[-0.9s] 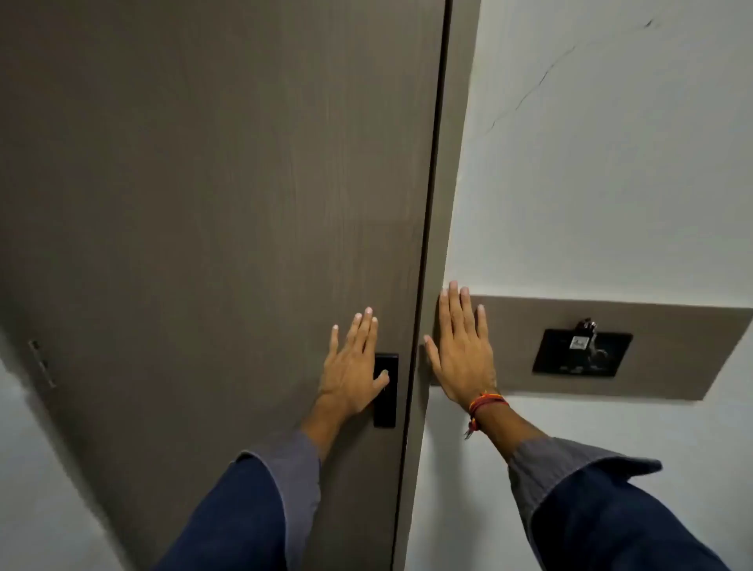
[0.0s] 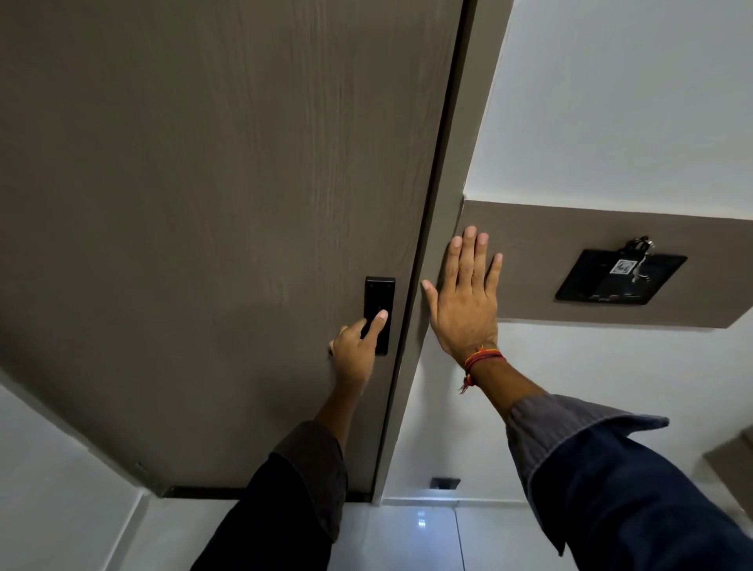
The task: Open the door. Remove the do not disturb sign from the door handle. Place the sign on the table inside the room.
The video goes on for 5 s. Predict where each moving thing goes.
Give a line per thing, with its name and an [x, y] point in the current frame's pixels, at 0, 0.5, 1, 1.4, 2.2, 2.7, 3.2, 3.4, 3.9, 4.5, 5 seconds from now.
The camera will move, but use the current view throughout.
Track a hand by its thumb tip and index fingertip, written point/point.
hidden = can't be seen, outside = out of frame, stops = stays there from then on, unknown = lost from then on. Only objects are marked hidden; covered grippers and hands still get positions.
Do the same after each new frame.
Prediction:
brown wooden door with black lever handle: [229, 247] [230, 266] [229, 293] [224, 317] [178, 422] [140, 462] [68, 480] stops
white do not disturb sign: hidden hidden hidden [418, 406] [418, 406] [298, 493] [401, 400] [478, 395] outside outside outside
left hand: [382, 314]/[377, 343] [384, 334]/[359, 362] [380, 373]/[353, 376] [380, 428]/[350, 425] [378, 566]/[261, 560] outside [412, 439]/[342, 415] [437, 426]/[432, 420] outside outside outside
right hand: [427, 278]/[464, 238] [427, 294]/[457, 252] [426, 306]/[455, 255] [417, 352]/[430, 292] [323, 436]/[313, 419] [276, 422]/[276, 411] [375, 325]/[406, 338] [478, 332]/[487, 347] outside outside outside

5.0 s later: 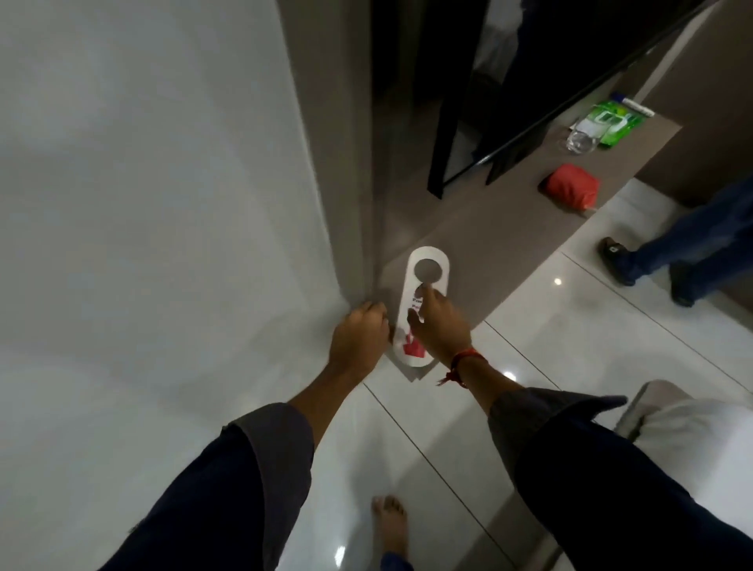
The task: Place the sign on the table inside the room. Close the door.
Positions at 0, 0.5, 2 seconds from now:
white do not disturb sign: [420, 306] [366, 459] hidden
left hand: [383, 316]/[380, 323] outside unknown
right hand: [410, 310]/[416, 293] outside unknown

